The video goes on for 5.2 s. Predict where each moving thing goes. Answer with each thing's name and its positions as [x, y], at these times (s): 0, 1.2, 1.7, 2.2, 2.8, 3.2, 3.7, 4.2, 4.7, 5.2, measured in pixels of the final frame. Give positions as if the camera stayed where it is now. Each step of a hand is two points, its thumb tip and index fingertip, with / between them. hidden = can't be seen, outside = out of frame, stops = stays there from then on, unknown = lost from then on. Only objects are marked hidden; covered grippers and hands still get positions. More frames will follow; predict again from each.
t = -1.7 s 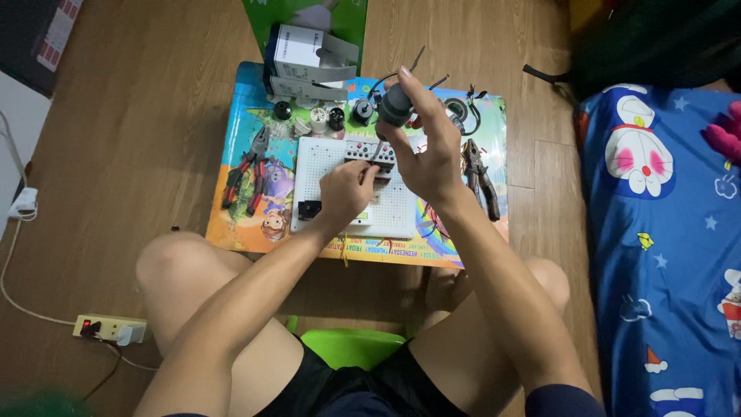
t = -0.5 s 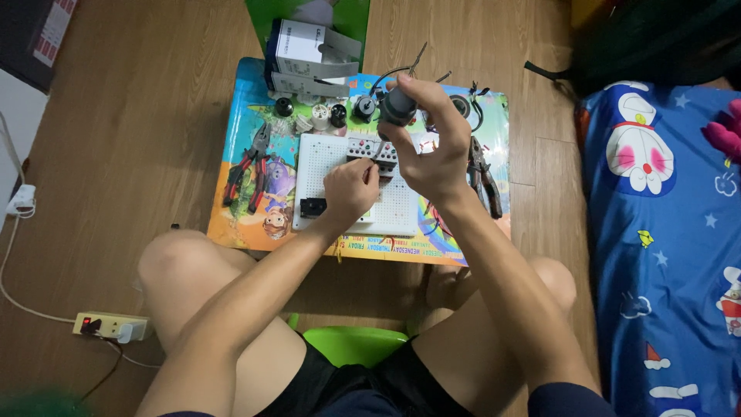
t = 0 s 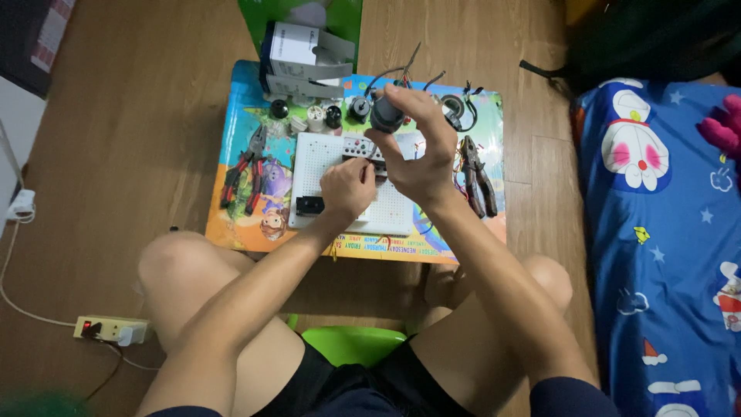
green and gray screwdriver: [386, 116] [423, 123] [418, 129] [354, 201] [328, 209] [333, 210] [352, 213] [322, 199] [308, 199] [304, 200]
yellow wire: [337, 241] [342, 199] [306, 174] [306, 164] [296, 164] [311, 177] [319, 183] [322, 183] [334, 193] [321, 195]
left hand: [369, 167]/[367, 170] [349, 256]/[334, 247] [295, 212]/[292, 204] [287, 201]/[288, 181] [290, 203]/[287, 182] [291, 213]/[299, 191] [301, 226]/[305, 211] [311, 220]/[317, 205] [311, 212]/[319, 205] [314, 238]/[314, 235]
right hand: [368, 126]/[391, 86] [439, 112]/[465, 73] [428, 119]/[455, 80] [332, 215]/[331, 186] [324, 215]/[319, 198] [330, 217]/[324, 201] [351, 221]/[344, 205] [311, 190]/[318, 158] [299, 192]/[312, 171] [294, 189]/[303, 174]

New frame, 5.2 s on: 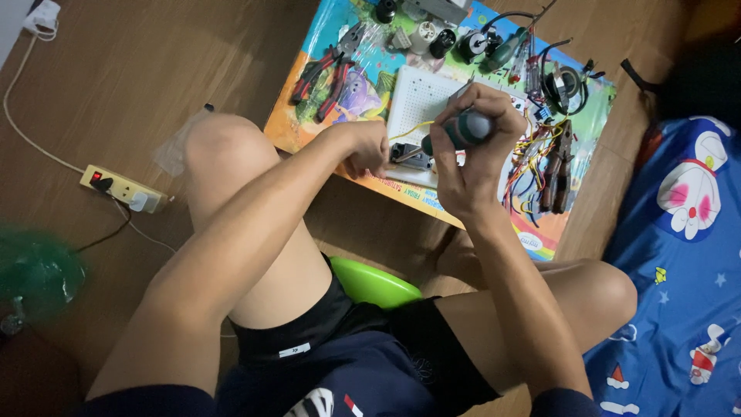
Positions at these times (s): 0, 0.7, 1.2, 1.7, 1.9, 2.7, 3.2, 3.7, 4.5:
green and gray screwdriver: [452, 136] [447, 138] [431, 140] [392, 142] [424, 143] [498, 136] [417, 138] [430, 137] [448, 137]
yellow wire: [406, 131] [398, 123] [406, 117] [422, 118] [427, 118] [433, 118] [413, 118] [407, 116] [400, 118]
left hand: [383, 175]/[383, 171] [376, 160]/[374, 136] [369, 143]/[379, 138] [386, 129]/[401, 131] [389, 142]/[405, 131] [410, 148]/[415, 145] [379, 141]/[390, 144] [370, 165]/[379, 145] [370, 150]/[376, 153]
right hand: [437, 118]/[474, 105] [441, 124]/[479, 117] [428, 128]/[459, 120] [386, 142]/[430, 114] [458, 137]/[474, 132] [565, 169]/[559, 165] [442, 133]/[463, 101] [464, 135]/[456, 111] [480, 146]/[464, 105]

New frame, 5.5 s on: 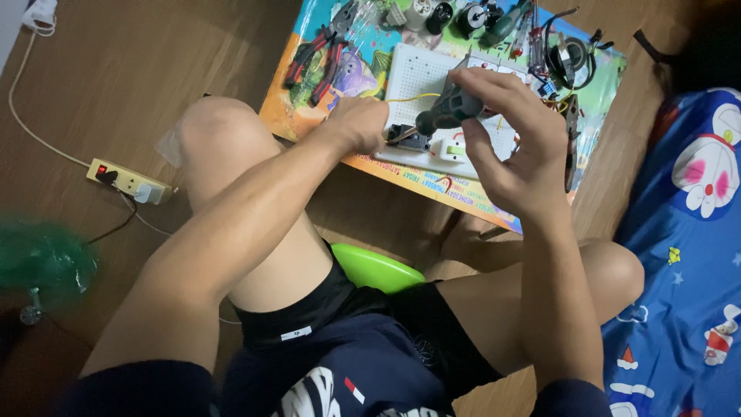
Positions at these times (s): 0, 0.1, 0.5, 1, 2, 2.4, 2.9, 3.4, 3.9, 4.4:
left hand: [368, 138]/[372, 135] [369, 136]/[371, 134] [370, 134]/[372, 134] [368, 136]/[372, 134] [382, 140]/[376, 135] stops
right hand: [472, 121]/[460, 80] [474, 121]/[458, 83] [466, 121]/[452, 88] [466, 119]/[462, 83] [456, 109]/[470, 76] [438, 119]/[466, 81] [450, 122]/[464, 80] [465, 120]/[469, 71] [459, 119]/[465, 79] [443, 115]/[481, 72]

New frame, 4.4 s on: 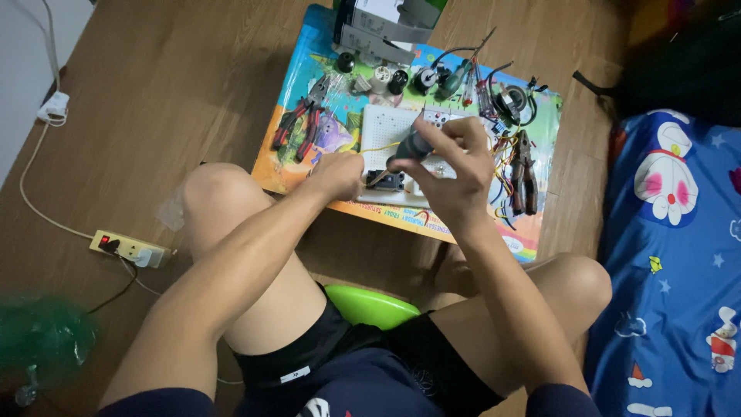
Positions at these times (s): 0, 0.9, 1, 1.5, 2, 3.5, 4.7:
right hand: [399, 154]/[420, 119] [392, 158]/[399, 131] [393, 157]/[400, 126] [397, 166]/[400, 133] [391, 157]/[413, 130] [401, 164]/[400, 136] [410, 161]/[418, 134]

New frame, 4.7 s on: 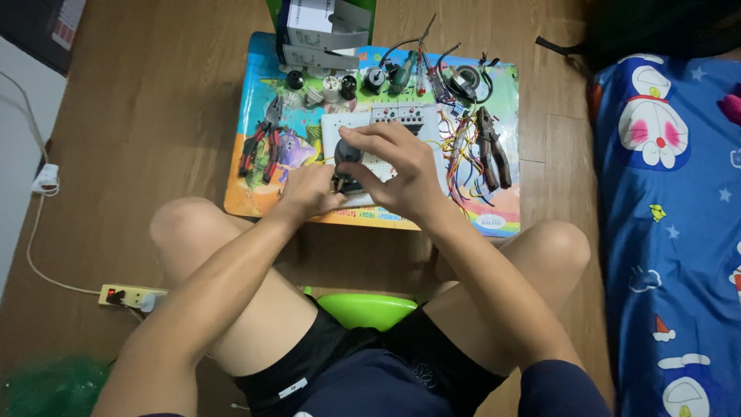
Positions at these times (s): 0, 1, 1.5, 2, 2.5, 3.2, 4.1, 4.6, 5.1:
left hand: [343, 192]/[334, 181] [352, 195]/[336, 181] [351, 193]/[336, 183] [348, 193]/[330, 184] [348, 194]/[332, 189] [349, 194]/[332, 186] [353, 193]/[339, 180] [153, 148]/[175, 134] [101, 241]/[135, 220]
right hand: [343, 161]/[338, 135] [349, 165]/[342, 134] [331, 157]/[329, 129] [331, 170]/[320, 136] [334, 158]/[335, 127] [335, 156]/[330, 124] [340, 152]/[333, 128] [338, 156]/[339, 135] [341, 145]/[332, 118]

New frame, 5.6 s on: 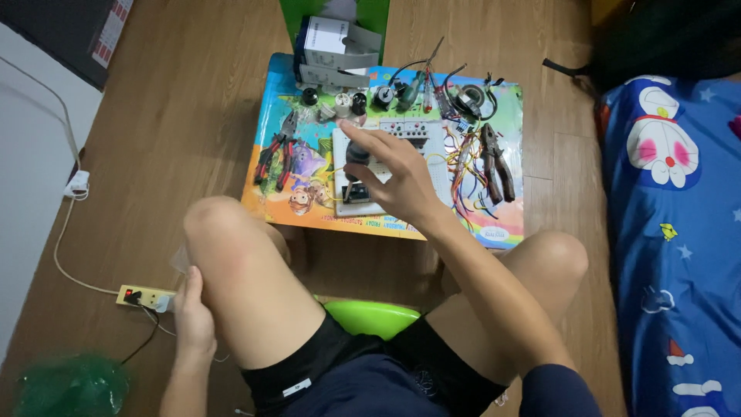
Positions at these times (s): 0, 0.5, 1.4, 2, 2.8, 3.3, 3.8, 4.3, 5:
green and gray screwdriver: [355, 159] [357, 155] [347, 161] [417, 125] [600, 117] [600, 124] [509, 149] [439, 173] [437, 166]
yellow wire: hidden hidden hidden hidden [469, 150] [485, 110] [422, 131] [362, 110] [381, 135]
left hand: [192, 265]/[204, 257] [363, 208]/[339, 180] [349, 192]/[347, 195] [354, 210]/[336, 172] [477, 147]/[461, 150] [486, 98]/[485, 104] [425, 120]/[417, 122] [346, 93]/[340, 102] [366, 113]/[364, 116]
right hand: [344, 163]/[338, 124] [352, 166]/[339, 131] [335, 172]/[333, 144] [410, 124]/[427, 87] [657, 69]/[650, 48] [659, 72]/[640, 54] [469, 123]/[488, 107] [398, 160]/[410, 154] [425, 107]/[411, 118]

